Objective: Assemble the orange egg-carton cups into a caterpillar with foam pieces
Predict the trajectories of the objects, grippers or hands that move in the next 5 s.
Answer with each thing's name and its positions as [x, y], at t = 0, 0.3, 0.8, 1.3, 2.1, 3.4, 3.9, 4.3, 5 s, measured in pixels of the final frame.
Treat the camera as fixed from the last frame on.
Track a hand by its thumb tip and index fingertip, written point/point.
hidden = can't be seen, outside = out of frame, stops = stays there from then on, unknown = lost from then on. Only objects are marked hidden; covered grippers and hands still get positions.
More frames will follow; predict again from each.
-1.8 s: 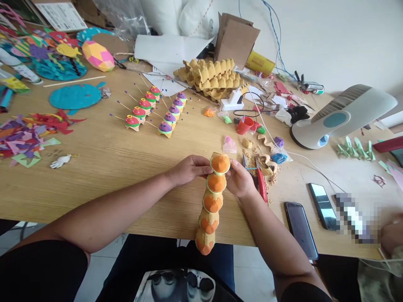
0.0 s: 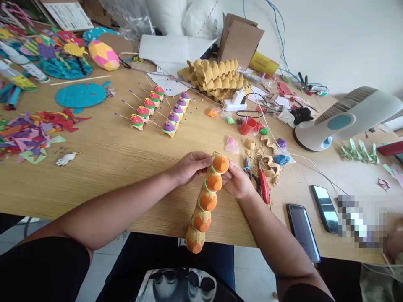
orange egg-carton caterpillar: [207, 202] [208, 201] [206, 203] [208, 199] [206, 195] [207, 198] [206, 197] [206, 195] [207, 193]
thin blue sculpting tool: [247, 168] [247, 168] [246, 168] [248, 167] [243, 177] [244, 173] [247, 172] [242, 176] [240, 176]
right hand: [228, 160]/[230, 172] [228, 161]/[232, 173] [227, 162]/[230, 173] [230, 159]/[231, 173] [222, 168]/[220, 169] [227, 166]/[223, 168] [230, 163]/[225, 170] [220, 168]/[219, 169] [221, 165]/[218, 167]

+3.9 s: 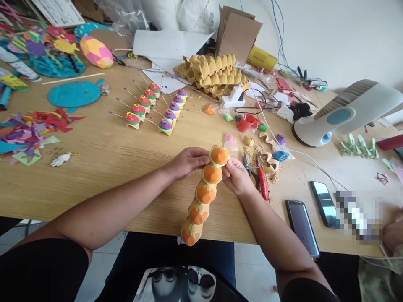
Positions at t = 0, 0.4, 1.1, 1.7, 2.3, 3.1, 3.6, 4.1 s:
orange egg-carton caterpillar: [205, 195] [205, 193] [206, 191] [202, 179] [204, 184] [205, 186] [203, 185] [202, 188]
thin blue sculpting tool: [246, 169] [241, 174] [239, 173] [231, 148] [223, 160] [226, 162] [225, 162] [228, 163]
left hand: [211, 160]/[212, 160] [213, 162]/[212, 161] [212, 159]/[212, 161] [206, 145]/[205, 151] [208, 149]/[208, 156] [210, 151]/[207, 158] [209, 149]/[209, 156] [210, 151]/[211, 158]
right hand: [228, 161]/[224, 167] [219, 165]/[218, 166] [219, 163]/[217, 164] [226, 154]/[224, 159] [223, 160]/[229, 169] [220, 159]/[233, 171] stops

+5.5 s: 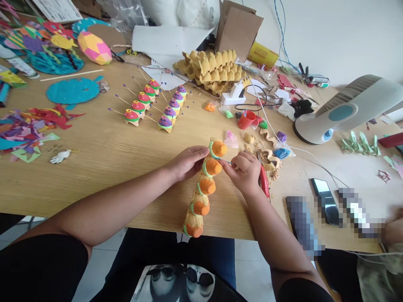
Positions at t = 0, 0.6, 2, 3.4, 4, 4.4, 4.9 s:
orange egg-carton caterpillar: [205, 186] [206, 185] [206, 187] [206, 187] [207, 186] [207, 173] [203, 166]
thin blue sculpting tool: [223, 160] [221, 158] [255, 151] [251, 162] [249, 161] [251, 158] [251, 158]
left hand: [210, 150]/[211, 157] [210, 149]/[211, 154] [211, 150]/[211, 155] [213, 150]/[213, 155] [211, 148]/[213, 155] [202, 136]/[209, 141] [196, 134]/[200, 131]
right hand: [220, 159]/[234, 170] [226, 159]/[233, 167] [248, 147]/[246, 161] [231, 150]/[223, 153] [229, 153]/[224, 154] [231, 146]/[224, 146] [234, 146]/[225, 144]

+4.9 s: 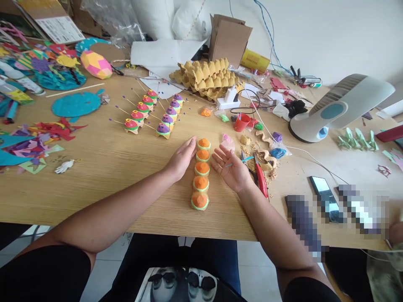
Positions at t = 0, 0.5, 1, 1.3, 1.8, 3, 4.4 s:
thin blue sculpting tool: [247, 159] [249, 160] [231, 151] [230, 149] [223, 157] [224, 160] [224, 160]
left hand: [193, 139]/[197, 136] [182, 133]/[192, 130] [184, 133]/[189, 132] [185, 135]/[190, 132] [190, 138]/[194, 134] [198, 145]/[199, 141] [197, 145]/[199, 140]
right hand: [230, 148]/[221, 147] [230, 148]/[224, 145] [226, 152]/[226, 150] [232, 154]/[231, 153] [221, 158]/[225, 160] [262, 141]/[260, 142] [254, 124]/[255, 127]

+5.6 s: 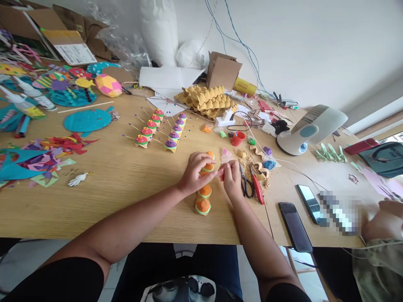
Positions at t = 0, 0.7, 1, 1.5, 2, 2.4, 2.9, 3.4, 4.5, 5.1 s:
left hand: [216, 171]/[216, 164] [212, 167]/[211, 169] [211, 166]/[211, 167] [213, 169]/[213, 168] [211, 167]/[211, 170] [212, 169]/[212, 171] [209, 164]/[210, 166] [214, 167]/[213, 167] [214, 167]/[212, 169] [210, 163]/[211, 162]

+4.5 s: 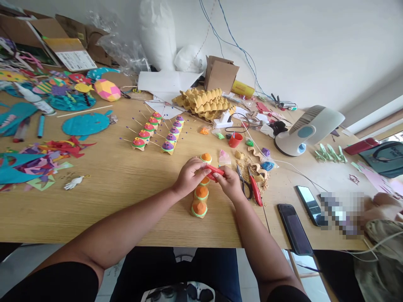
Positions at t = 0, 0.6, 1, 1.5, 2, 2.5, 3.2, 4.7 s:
bag of red clay: [215, 172] [214, 170] [214, 170] [222, 163] [225, 146] stops
left hand: [210, 169]/[209, 170] [207, 164]/[208, 164] [207, 164]/[208, 166] [199, 158]/[202, 157] stops
right hand: [213, 173]/[215, 176] [216, 169]/[214, 170] [218, 169]/[215, 170] [226, 160]/[229, 166] [227, 163]/[227, 156] [220, 168]/[220, 162] [224, 166]/[227, 158] [271, 166]/[273, 162]

